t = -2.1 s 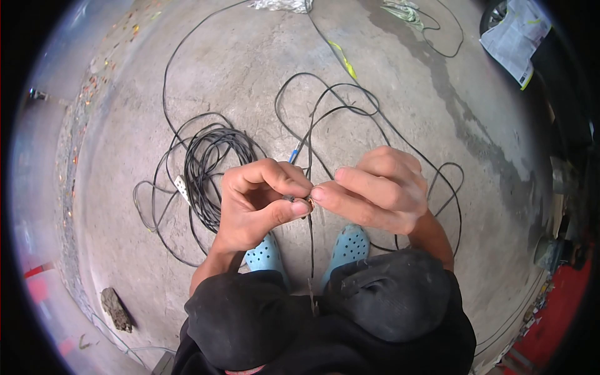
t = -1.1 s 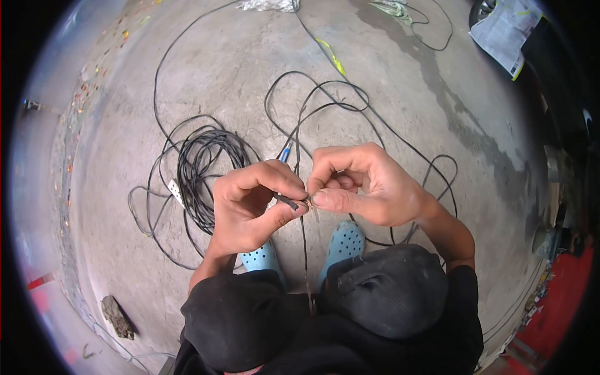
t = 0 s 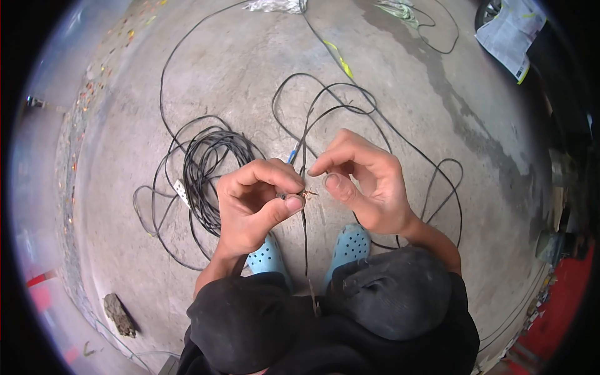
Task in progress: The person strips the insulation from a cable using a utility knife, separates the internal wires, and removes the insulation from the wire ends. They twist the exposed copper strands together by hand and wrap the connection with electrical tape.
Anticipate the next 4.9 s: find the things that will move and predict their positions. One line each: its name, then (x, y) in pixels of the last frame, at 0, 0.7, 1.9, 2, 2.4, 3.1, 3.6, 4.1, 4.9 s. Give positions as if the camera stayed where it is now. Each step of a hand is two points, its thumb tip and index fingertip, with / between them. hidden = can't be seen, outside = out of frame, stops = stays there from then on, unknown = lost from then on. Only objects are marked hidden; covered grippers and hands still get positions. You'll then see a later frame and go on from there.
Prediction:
right hand: (319, 188)/(314, 176) (315, 202)/(315, 190) (322, 195)/(319, 172) (327, 184)/(322, 171) (315, 192)/(311, 176) (330, 187)/(322, 184) (317, 213)/(316, 199) (331, 191)/(322, 189) (321, 197)/(324, 188)

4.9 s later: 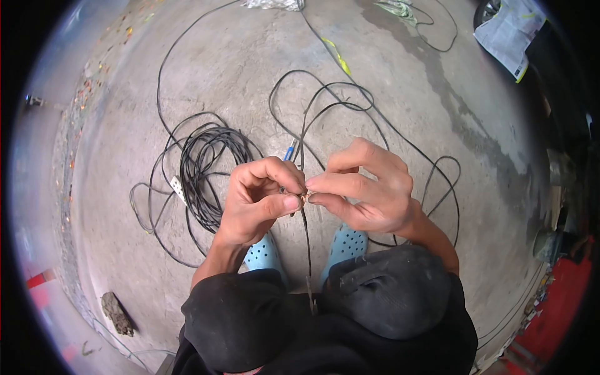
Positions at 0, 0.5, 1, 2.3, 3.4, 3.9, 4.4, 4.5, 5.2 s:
black cable with stripped copper ends: (303, 196) (307, 199) (305, 197) (332, 167) (301, 169) (263, 152) (249, 164) (248, 162) (264, 164)
roll of black electrical tape: hidden hidden hidden hidden hidden (281, 161) (291, 176) (292, 171) (274, 185)
left hand: (295, 205)/(294, 194) (303, 205)/(304, 194) (305, 202)/(302, 195) (300, 198)/(315, 200) (299, 169)/(297, 162) (257, 147)/(259, 147) (244, 162)/(244, 163) (246, 160)/(245, 161) (263, 163)/(257, 166)
right hand: (317, 192)/(320, 182) (320, 199)/(323, 198) (330, 186)/(327, 184) (350, 148)/(351, 147) (304, 164)/(308, 157) (281, 141)/(278, 130) (293, 186)/(293, 179) (297, 179)/(298, 171) (283, 189)/(277, 173)

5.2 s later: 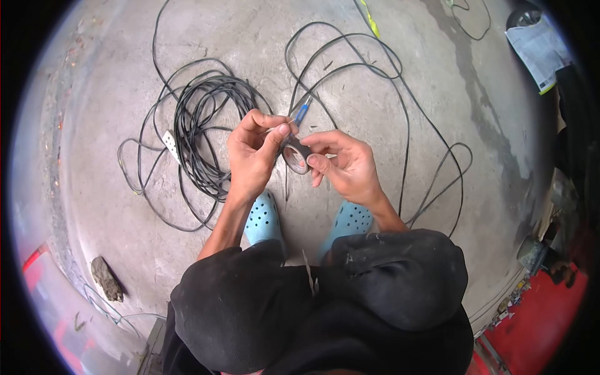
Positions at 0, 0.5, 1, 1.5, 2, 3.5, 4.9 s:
black cable with stripped copper ends: (287, 128) (286, 135) (295, 138) (295, 128) (304, 132) (308, 149) (317, 153)
roll of black electrical tape: (297, 156) (293, 163) (299, 167) (317, 175) (327, 144) (322, 151) (324, 151)
left hand: (286, 127)/(277, 129) (283, 135)/(277, 136) (292, 138)/(289, 139) (292, 130)/(290, 130) (301, 133)/(300, 130) (305, 146)/(309, 140) (310, 157)/(313, 146)
right hand: (309, 163)/(302, 141) (311, 169)/(304, 153) (309, 167)/(318, 162) (320, 163)/(326, 134) (336, 143)/(350, 112) (323, 162)/(336, 116) (326, 155)/(330, 114)

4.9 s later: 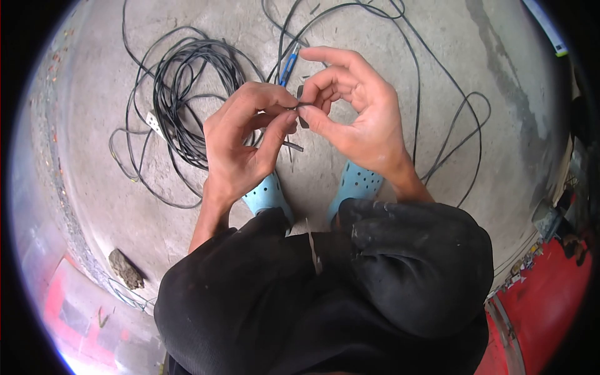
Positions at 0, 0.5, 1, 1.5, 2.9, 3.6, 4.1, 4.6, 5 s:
black cable with stripped copper ends: (294, 110) (294, 104) (287, 104) (285, 107) (294, 92) (312, 106) (297, 110) (319, 127) (339, 116)
roll of black electrical tape: (304, 106) (303, 98) (290, 87) (295, 91) (312, 67) (358, 117) (344, 121) (361, 93) (370, 79)
left hand: (289, 115)/(289, 101) (283, 111)/(288, 100) (277, 108)/(276, 99) (278, 110)/(262, 96) (290, 100)/(284, 88) (303, 109)/(298, 109) (291, 112)/(295, 110) (324, 133)/(320, 126) (340, 113)/(340, 110)
right hand: (307, 111)/(304, 56) (304, 106)/(306, 54) (301, 102)/(296, 87) (302, 105)/(300, 94) (312, 90)/(313, 81) (331, 124)/(336, 104) (336, 110)/(337, 98) (330, 102)/(330, 97) (374, 71)/(378, 61)

